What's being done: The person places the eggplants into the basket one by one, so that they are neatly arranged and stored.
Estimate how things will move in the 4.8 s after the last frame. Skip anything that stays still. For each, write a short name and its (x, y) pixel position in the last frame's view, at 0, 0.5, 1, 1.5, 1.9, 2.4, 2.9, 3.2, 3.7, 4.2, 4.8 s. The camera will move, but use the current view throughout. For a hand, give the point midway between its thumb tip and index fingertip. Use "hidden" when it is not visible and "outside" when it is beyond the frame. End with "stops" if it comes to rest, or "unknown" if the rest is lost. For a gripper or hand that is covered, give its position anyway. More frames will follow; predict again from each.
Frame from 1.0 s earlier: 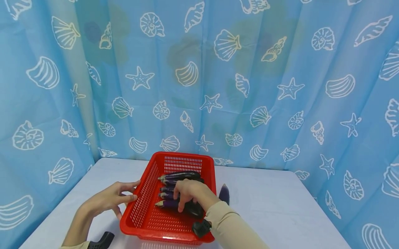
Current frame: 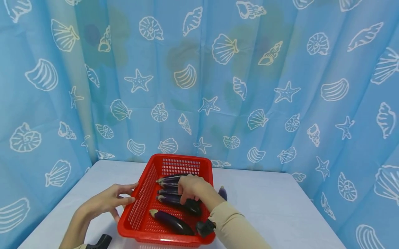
large purple eggplant: (223, 196) (223, 196) (223, 196) (223, 196) (223, 196) (223, 196) (223, 196) (223, 196) (223, 196) (227, 207) (239, 210)
right hand: (185, 196) (189, 192) (197, 189) (208, 187) (216, 188) (220, 191) (226, 194) (228, 193) (225, 193) (227, 196) (235, 203)

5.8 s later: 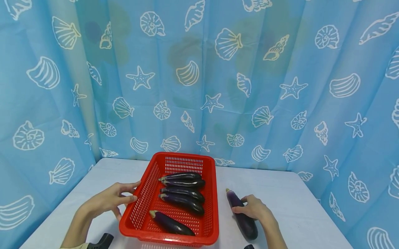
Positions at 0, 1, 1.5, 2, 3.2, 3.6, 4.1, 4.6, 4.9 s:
large purple eggplant: (243, 214) (245, 216) (245, 215) (245, 214) (245, 209) (241, 208) (239, 200) (232, 196) (223, 195)
right hand: (239, 203) (240, 206) (240, 205) (241, 204) (239, 199) (235, 199) (233, 191) (226, 188) (217, 187)

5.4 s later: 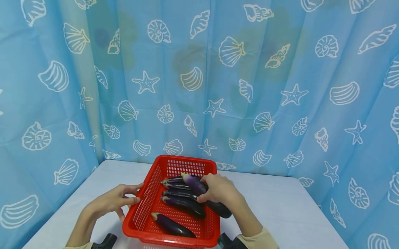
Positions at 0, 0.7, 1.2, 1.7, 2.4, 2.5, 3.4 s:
large purple eggplant: (207, 196) (192, 200) (185, 202) (182, 209) (183, 210) (183, 211) (181, 214)
right hand: (203, 190) (190, 194) (183, 197) (179, 204) (181, 206) (182, 206) (187, 208)

